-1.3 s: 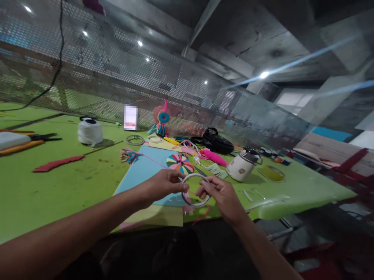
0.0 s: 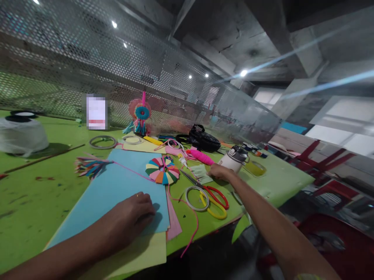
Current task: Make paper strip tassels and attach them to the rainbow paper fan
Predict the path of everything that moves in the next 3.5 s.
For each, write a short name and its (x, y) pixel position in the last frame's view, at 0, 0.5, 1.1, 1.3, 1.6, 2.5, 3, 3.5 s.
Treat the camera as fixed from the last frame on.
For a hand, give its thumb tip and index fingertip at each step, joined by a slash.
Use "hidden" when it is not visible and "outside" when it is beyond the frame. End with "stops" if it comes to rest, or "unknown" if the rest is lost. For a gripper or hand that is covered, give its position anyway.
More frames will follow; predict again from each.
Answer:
stack of fringed paper, pale green on top: (200, 173) (198, 172) (168, 194) (153, 212) (129, 218) (115, 260) (127, 225) (124, 213)
left hand: (154, 214)/(156, 220) (153, 214)/(156, 220) (164, 186)/(169, 163) (154, 203)/(151, 186) (137, 195)/(135, 193) (119, 216)/(115, 217) (113, 202)/(115, 205) (113, 195)/(113, 200)
right hand: (206, 168)/(209, 171) (204, 167)/(208, 172) (189, 181)/(194, 185) (176, 187)/(182, 190) (156, 194)/(165, 197) (129, 221)/(131, 198) (136, 202)/(132, 192) (133, 197)/(131, 189)

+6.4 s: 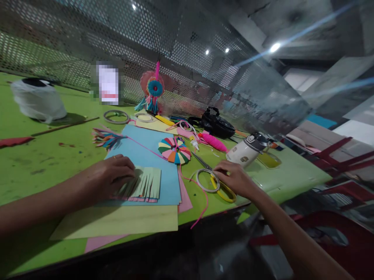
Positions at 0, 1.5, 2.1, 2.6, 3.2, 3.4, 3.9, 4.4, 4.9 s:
white double-sided tape roll: (207, 180) (145, 153) (161, 161) (164, 169) (166, 181) (167, 182) (168, 184) (163, 181) (164, 184)
stack of fringed paper, pale green on top: (141, 184) (132, 187) (132, 187) (132, 187) (138, 185) stops
left hand: (134, 175)/(137, 180) (127, 176)/(131, 174) (125, 163)/(129, 170) (125, 161)/(126, 170) (132, 163)/(128, 166) (130, 163)/(130, 166) (128, 162)/(130, 165) (124, 167)/(130, 166) (122, 167)/(127, 167)
right hand: (214, 172)/(212, 172) (126, 146)/(125, 146) (135, 156)/(147, 161) (134, 161)/(151, 163) (142, 168)/(158, 172) (143, 170)/(159, 172) (147, 169)/(158, 174) (146, 164)/(153, 171) (148, 167)/(152, 174)

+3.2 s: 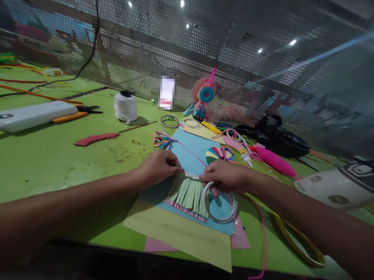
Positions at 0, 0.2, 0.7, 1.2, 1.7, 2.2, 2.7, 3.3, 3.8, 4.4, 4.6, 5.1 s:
white double-sided tape roll: (220, 201) (221, 202) (221, 205) (215, 199) (215, 202) (215, 203) (215, 203) (217, 205) (226, 212) (236, 213) stops
left hand: (184, 170)/(179, 171) (181, 168)/(180, 171) (179, 167)/(180, 170) (175, 171)/(180, 171) (174, 171)/(178, 171) (176, 170)/(182, 171) (178, 176)/(179, 183) (178, 190)/(171, 191) (178, 191)/(171, 191) (180, 188)/(177, 189) (179, 188)/(179, 188) (179, 188)/(182, 185)
right hand: (195, 178)/(209, 186) (196, 180)/(210, 186) (199, 180)/(209, 188) (197, 174)/(203, 183) (197, 177)/(201, 186) (199, 179)/(202, 187) (197, 180)/(201, 187) (198, 180)/(203, 187) (203, 185)/(215, 194) (212, 186)/(226, 197) stops

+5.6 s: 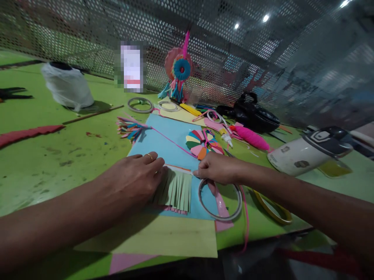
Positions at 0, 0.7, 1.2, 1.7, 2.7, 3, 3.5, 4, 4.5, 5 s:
left hand: (154, 183)/(158, 179) (154, 183)/(159, 177) (154, 182)/(161, 177) (154, 168)/(165, 171) (157, 174)/(166, 174) (159, 170)/(160, 171) (162, 163)/(158, 162) (161, 164)/(167, 167) (158, 167)/(160, 157) (158, 206)/(160, 199)
right hand: (196, 176)/(210, 185) (195, 175)/(211, 184) (195, 174)/(211, 181) (197, 178)/(214, 183) (190, 177)/(184, 181) (191, 176)/(181, 181) (204, 174)/(193, 179) (228, 171)/(219, 173) (176, 171)/(169, 173) (165, 173)/(162, 177)

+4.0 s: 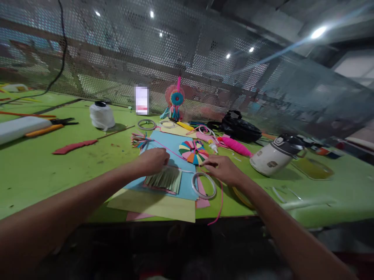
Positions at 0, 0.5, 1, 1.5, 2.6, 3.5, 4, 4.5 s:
left hand: (159, 163)/(164, 166) (157, 165)/(159, 159) (156, 184)/(157, 182) (155, 187)/(159, 174) (159, 185)/(157, 175) (158, 185)/(156, 176) (159, 186)/(156, 177) (157, 186)/(159, 172)
right hand: (205, 166)/(200, 168) (169, 166)/(164, 168) (162, 168)/(160, 171) (161, 166)/(159, 170) (156, 164)/(162, 166) (161, 161)/(163, 167) (162, 159)/(163, 163) (165, 156)/(167, 159)

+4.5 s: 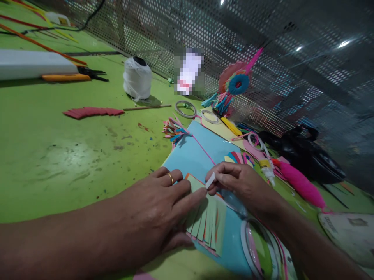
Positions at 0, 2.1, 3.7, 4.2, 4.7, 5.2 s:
stack of fringed paper, pale green on top: (205, 217) hidden (201, 214) (198, 210) (194, 207) (193, 206)
scissors with red and yellow handles: hidden hidden (271, 210) (278, 224) (275, 221) (283, 223)
right hand: (213, 177)/(213, 182) (214, 188)/(216, 190) (299, 253)/(285, 247) (325, 267)/(313, 262) (329, 268)/(321, 263) outside/(319, 250)

